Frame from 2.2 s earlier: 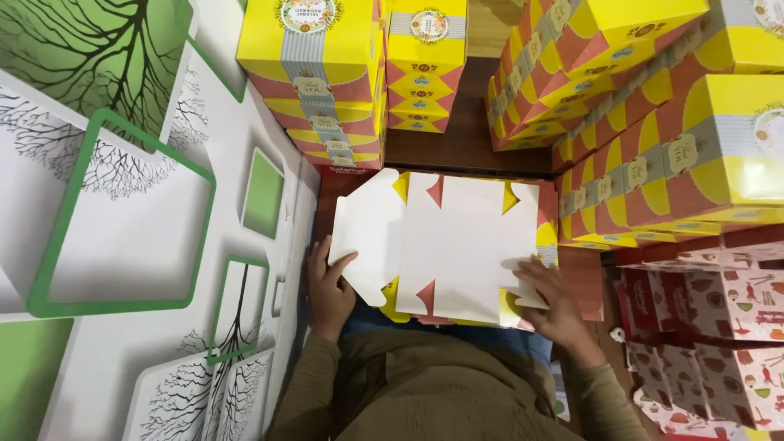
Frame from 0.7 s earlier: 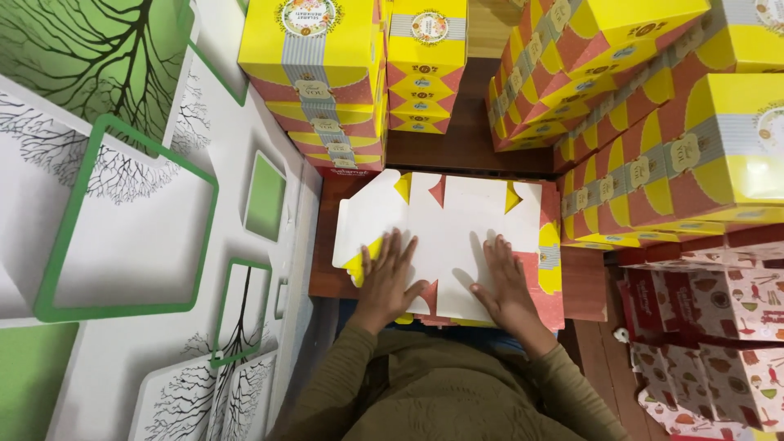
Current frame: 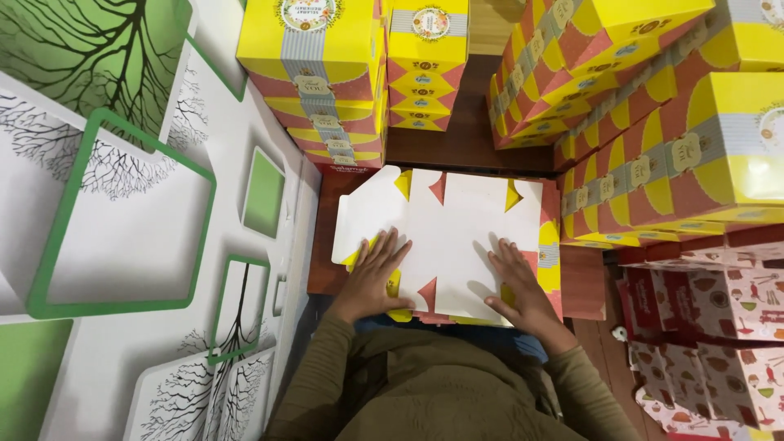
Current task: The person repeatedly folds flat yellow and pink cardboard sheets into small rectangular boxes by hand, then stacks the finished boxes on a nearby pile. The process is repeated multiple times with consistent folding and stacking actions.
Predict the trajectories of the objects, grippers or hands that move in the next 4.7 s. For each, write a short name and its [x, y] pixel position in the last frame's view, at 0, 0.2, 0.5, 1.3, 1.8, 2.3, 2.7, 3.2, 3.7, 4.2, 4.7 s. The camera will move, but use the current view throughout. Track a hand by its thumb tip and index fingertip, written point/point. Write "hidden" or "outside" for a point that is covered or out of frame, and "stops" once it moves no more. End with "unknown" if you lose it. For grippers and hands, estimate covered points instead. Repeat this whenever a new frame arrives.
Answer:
yellow and pink foldable cardboard box: [446, 243] [444, 243] [446, 240] [446, 227] [445, 227] [445, 232] [445, 236] stops
left hand: [420, 308]/[412, 242] [412, 321]/[417, 247] [415, 296]/[411, 241] [457, 251]/[431, 208] [458, 249]/[431, 206] [457, 252]/[432, 205] [459, 252]/[448, 218] stops
right hand: [482, 300]/[486, 255] [475, 329]/[471, 263] [485, 321]/[475, 267] [466, 251]/[467, 216] [450, 210]/[472, 168] [466, 231]/[470, 202] [463, 273]/[462, 242] [488, 273]/[481, 261] [499, 204]/[533, 173] [531, 218]/[561, 195] [510, 234]/[511, 225]

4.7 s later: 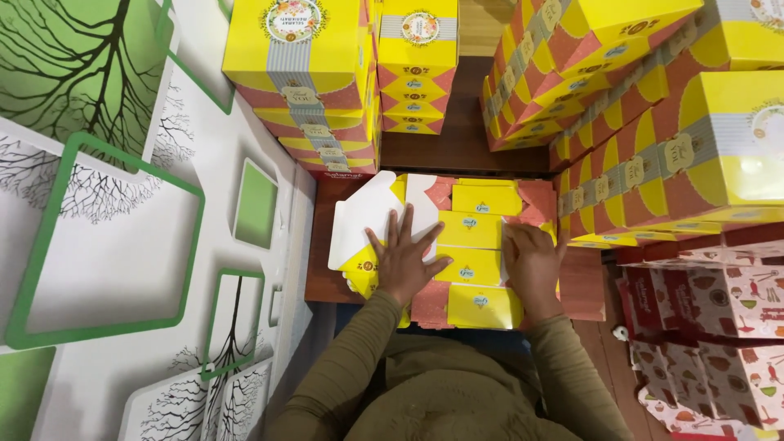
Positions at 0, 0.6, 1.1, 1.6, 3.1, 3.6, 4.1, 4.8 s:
left hand: [451, 255]/[441, 224] [451, 256]/[441, 224] [439, 244]/[440, 223] [421, 248]/[416, 208] [371, 210]/[366, 193] [372, 231]/[365, 216] [376, 239]/[367, 215] [406, 246]/[370, 213]
right hand: [506, 236]/[507, 228] [458, 243]/[467, 212] [440, 241]/[443, 212] [430, 227]/[431, 200] [402, 251]/[393, 229] [402, 251]/[394, 231] [403, 251]/[393, 230] [408, 255]/[401, 230]

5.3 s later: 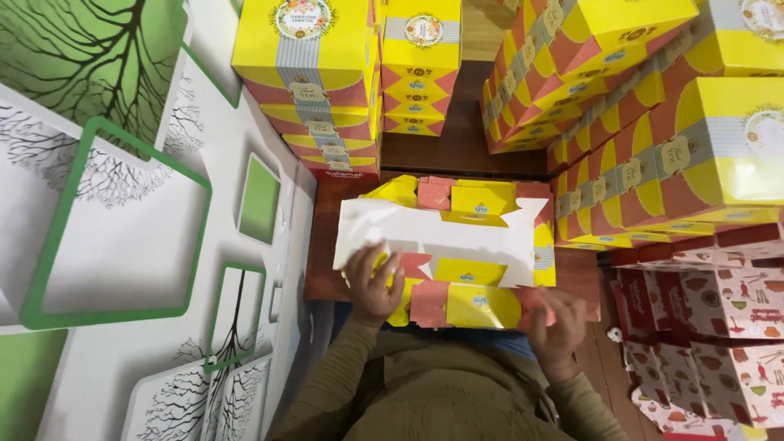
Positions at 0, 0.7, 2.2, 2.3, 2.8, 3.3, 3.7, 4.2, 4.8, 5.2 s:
yellow and pink foldable cardboard box: [441, 241] [442, 237] [431, 220] [431, 222] [427, 228] [424, 237] [429, 244] [433, 242] [435, 240] [454, 242]
left hand: [398, 267]/[399, 253] [446, 269]/[445, 251] [445, 256]/[448, 255] [449, 266]/[448, 261] [456, 293]/[447, 281] [447, 280]/[446, 273] [435, 229]/[451, 237] [438, 233]/[454, 234] [451, 244]/[468, 255] [472, 284]/[472, 298]
right hand: [544, 301]/[541, 292] [533, 290]/[520, 283] [484, 264]/[484, 249] [494, 256]/[498, 239] [501, 221]/[513, 194] [503, 226]/[504, 223] [497, 241]/[488, 234] [501, 256]/[499, 251] [497, 280]/[487, 251] [505, 279]/[499, 261]

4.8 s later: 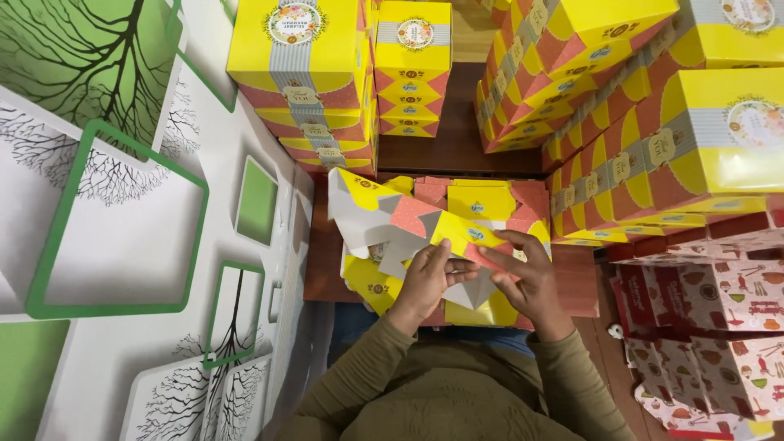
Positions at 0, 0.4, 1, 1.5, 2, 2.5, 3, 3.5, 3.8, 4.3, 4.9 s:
yellow and pink foldable cardboard box: [431, 239] [450, 240] [463, 247] [458, 224] [455, 223] [457, 211] [471, 213] [468, 228] [455, 228] [452, 229] [459, 231]
left hand: [447, 242]/[464, 253] [468, 281]/[469, 295] [426, 270]/[435, 248] [424, 245]/[419, 242] [431, 249]/[426, 244] [447, 262]/[441, 242] [457, 264]/[457, 252] [411, 236]/[431, 217] [413, 233]/[437, 235] [421, 236]/[441, 224] [429, 238]/[455, 239]
right hand: [492, 276]/[482, 248] [500, 275]/[494, 258] [489, 233]/[505, 196] [467, 240]/[470, 215] [458, 245]/[452, 229] [455, 256]/[445, 247] [464, 257]/[459, 256] [459, 262]/[453, 261] [456, 257]/[452, 249] [464, 239]/[464, 251] [462, 239]/[462, 253]

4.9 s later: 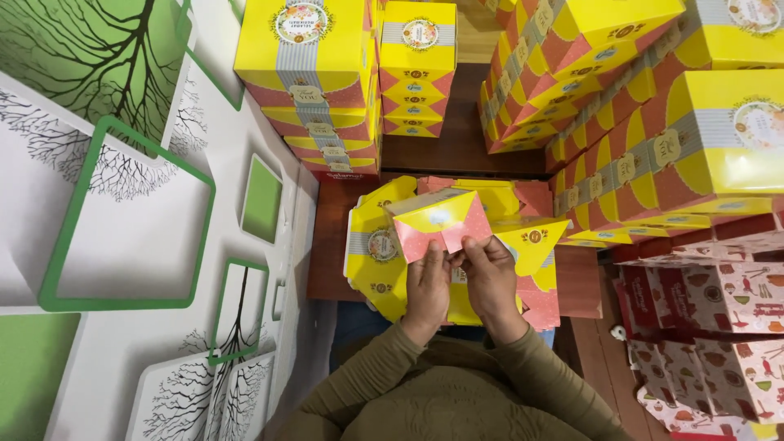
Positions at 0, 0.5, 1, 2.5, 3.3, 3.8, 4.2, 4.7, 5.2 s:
yellow and pink foldable cardboard box: [463, 230] [468, 227] [456, 210] [437, 236] [441, 235] [443, 233] [443, 231] [444, 229] [434, 234]
left hand: [433, 237]/[460, 238] [448, 250]/[474, 238] [401, 248]/[395, 241] [420, 234]/[399, 215] [402, 230]/[403, 220] [398, 232]/[402, 221] [396, 232]/[400, 222] [403, 226]/[405, 220] [403, 271]/[387, 200]
right hand: [467, 239]/[466, 253] [456, 238]/[463, 245] [468, 261]/[462, 256] [488, 244]/[489, 216] [471, 250]/[477, 228] [472, 246]/[476, 226] [471, 241]/[474, 227] [472, 244]/[480, 223] [465, 273]/[477, 226]

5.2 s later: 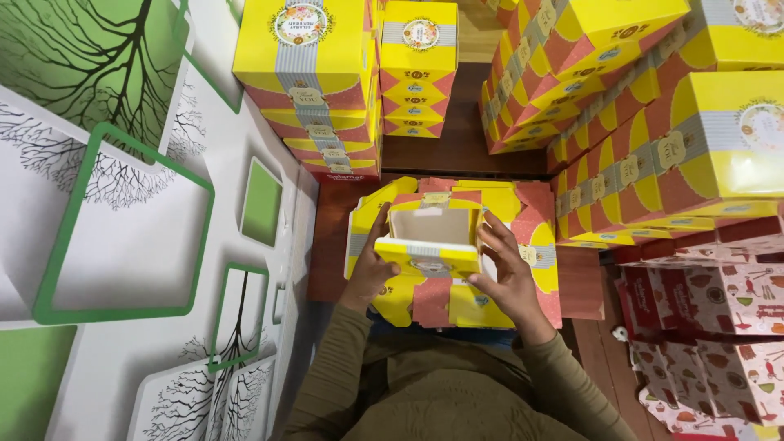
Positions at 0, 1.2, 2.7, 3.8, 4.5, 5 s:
yellow and pink foldable cardboard box: [434, 236] [433, 233] [448, 228] [448, 222] [459, 226] [454, 236]
left hand: [403, 275]/[387, 202] [434, 265]/[436, 229] [388, 259]/[380, 184] [423, 240]/[394, 196] [431, 242]/[409, 198] [424, 232]/[416, 203]
right hand: [465, 277]/[477, 229] [463, 275]/[464, 245] [480, 262]/[499, 205] [482, 238]/[494, 196] [483, 235]/[502, 192] [487, 231]/[500, 196]

